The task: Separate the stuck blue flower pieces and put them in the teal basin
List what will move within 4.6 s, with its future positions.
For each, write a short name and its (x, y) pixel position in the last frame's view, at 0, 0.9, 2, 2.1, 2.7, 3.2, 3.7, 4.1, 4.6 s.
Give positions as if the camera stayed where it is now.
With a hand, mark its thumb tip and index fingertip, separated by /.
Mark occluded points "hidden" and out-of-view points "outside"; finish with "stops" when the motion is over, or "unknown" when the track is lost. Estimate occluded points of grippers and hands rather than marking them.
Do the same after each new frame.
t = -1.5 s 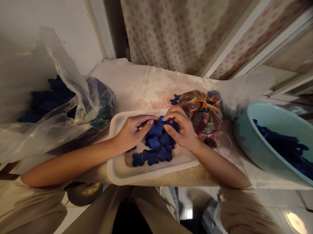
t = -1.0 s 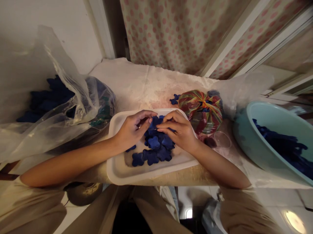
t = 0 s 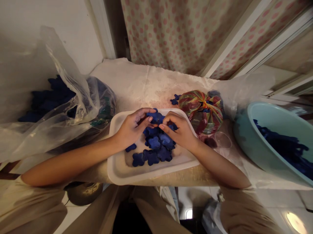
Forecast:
stuck blue flower pieces: (156, 118) (158, 120) (158, 121) (157, 119) (159, 122) (160, 124) (163, 127) (166, 129) (167, 130)
left hand: (154, 118)/(156, 112) (157, 123)/(157, 119) (156, 124)/(157, 118) (157, 125)/(157, 119) (157, 128)/(158, 123) (156, 127)/(158, 123) (158, 137)/(164, 132) (158, 139)/(169, 126) (158, 136)/(170, 127)
right hand: (160, 125)/(164, 128) (155, 136)/(164, 133) (157, 129)/(161, 124) (160, 126)/(158, 123) (157, 129)/(165, 130) (162, 124)/(171, 127) (162, 122)/(165, 126) (164, 122)/(170, 125) (165, 119)/(169, 125)

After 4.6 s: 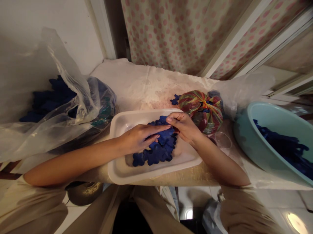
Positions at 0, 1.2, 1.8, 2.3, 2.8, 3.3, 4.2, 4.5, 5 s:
stuck blue flower pieces: (167, 130) (158, 124) (160, 123) (161, 123) (166, 114) (160, 126) (160, 125) (164, 122) (168, 114)
left hand: (158, 136)/(170, 127) (154, 128)/(159, 124) (158, 128)/(160, 122) (154, 126)/(156, 128) (152, 126)/(156, 129) (160, 129)/(153, 136) (157, 126)/(153, 135) (156, 129)/(158, 129) (158, 129)/(152, 122)
right hand: (165, 119)/(169, 125) (163, 123)/(159, 123) (161, 127)/(164, 131) (167, 120)/(170, 129) (171, 115)/(171, 118) (158, 133)/(170, 134) (164, 120)/(168, 122) (172, 113)/(175, 111) (170, 114)/(172, 118)

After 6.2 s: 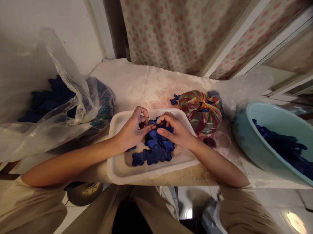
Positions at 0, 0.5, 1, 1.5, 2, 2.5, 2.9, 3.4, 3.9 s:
stuck blue flower pieces: (156, 125) (157, 123) (157, 124) (157, 124) (156, 132) (158, 130) (158, 126) (151, 133) (151, 134)
left hand: (155, 125)/(147, 118) (156, 124)/(150, 117) (158, 128)/(149, 118) (157, 130)/(156, 115) (156, 138)/(150, 129) (160, 133)/(146, 127) (158, 129)/(149, 121) (152, 130)/(154, 122) (151, 134)/(156, 129)
right hand: (158, 129)/(159, 126) (160, 121)/(164, 126) (160, 124)/(164, 127) (159, 126)/(160, 124) (153, 140)/(159, 136) (158, 126)/(162, 129) (161, 125)/(166, 126) (152, 142)/(150, 140) (150, 148)/(148, 144)

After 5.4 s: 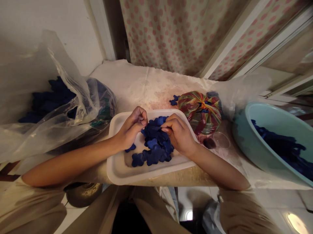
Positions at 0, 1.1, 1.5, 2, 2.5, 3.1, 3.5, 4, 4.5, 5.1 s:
stuck blue flower pieces: (156, 128) (156, 130) (156, 130) (155, 129) (156, 125) (159, 127) (160, 127) (160, 123) (157, 125) (158, 125)
left hand: (146, 121)/(145, 122) (156, 128)/(149, 141) (155, 130)/(150, 143) (155, 129)/(149, 138) (156, 125)/(146, 138) (158, 130)/(152, 138) (159, 130)/(151, 141) (156, 126)/(147, 137) (154, 130)/(153, 137) (157, 127)/(154, 136)
right hand: (163, 127)/(162, 129) (155, 136)/(157, 128) (159, 131)/(159, 131) (156, 134)/(157, 134) (160, 131)/(156, 128) (161, 131)/(163, 134) (159, 136)/(162, 133) (166, 123)/(171, 118) (160, 130)/(158, 129) (157, 132)/(157, 125)

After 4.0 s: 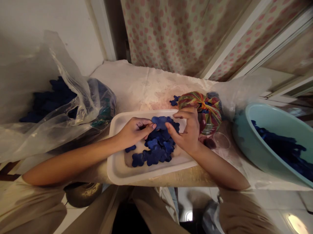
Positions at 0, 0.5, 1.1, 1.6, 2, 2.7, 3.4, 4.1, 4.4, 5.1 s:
stuck blue flower pieces: (160, 123) (158, 125) (158, 125) (159, 125) (160, 129) (160, 132) (157, 124) (163, 120) (166, 127) hidden
left hand: (157, 126)/(148, 137) (155, 130)/(153, 137) (158, 128)/(154, 136) (156, 127)/(153, 136) (156, 130)/(155, 137) (159, 137)/(156, 140) (152, 129)/(143, 137) (154, 128)/(143, 138) (154, 130)/(151, 136) (158, 157)/(169, 134)
right hand: (167, 123)/(172, 118) (160, 131)/(158, 129) (157, 132)/(158, 125) (158, 134)/(157, 126) (160, 130)/(159, 129) (162, 132)/(164, 134) (166, 126)/(168, 125) (168, 122)/(172, 122) (170, 135)/(172, 135) (211, 151)/(204, 150)

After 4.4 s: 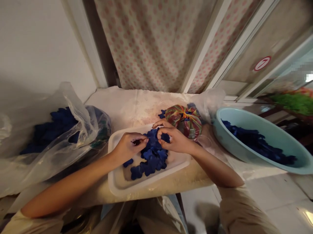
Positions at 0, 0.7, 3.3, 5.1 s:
left hand: (147, 141)/(145, 147) (150, 158)/(157, 141) unknown
right hand: (160, 142)/(160, 142) (190, 148)/(186, 150) unknown

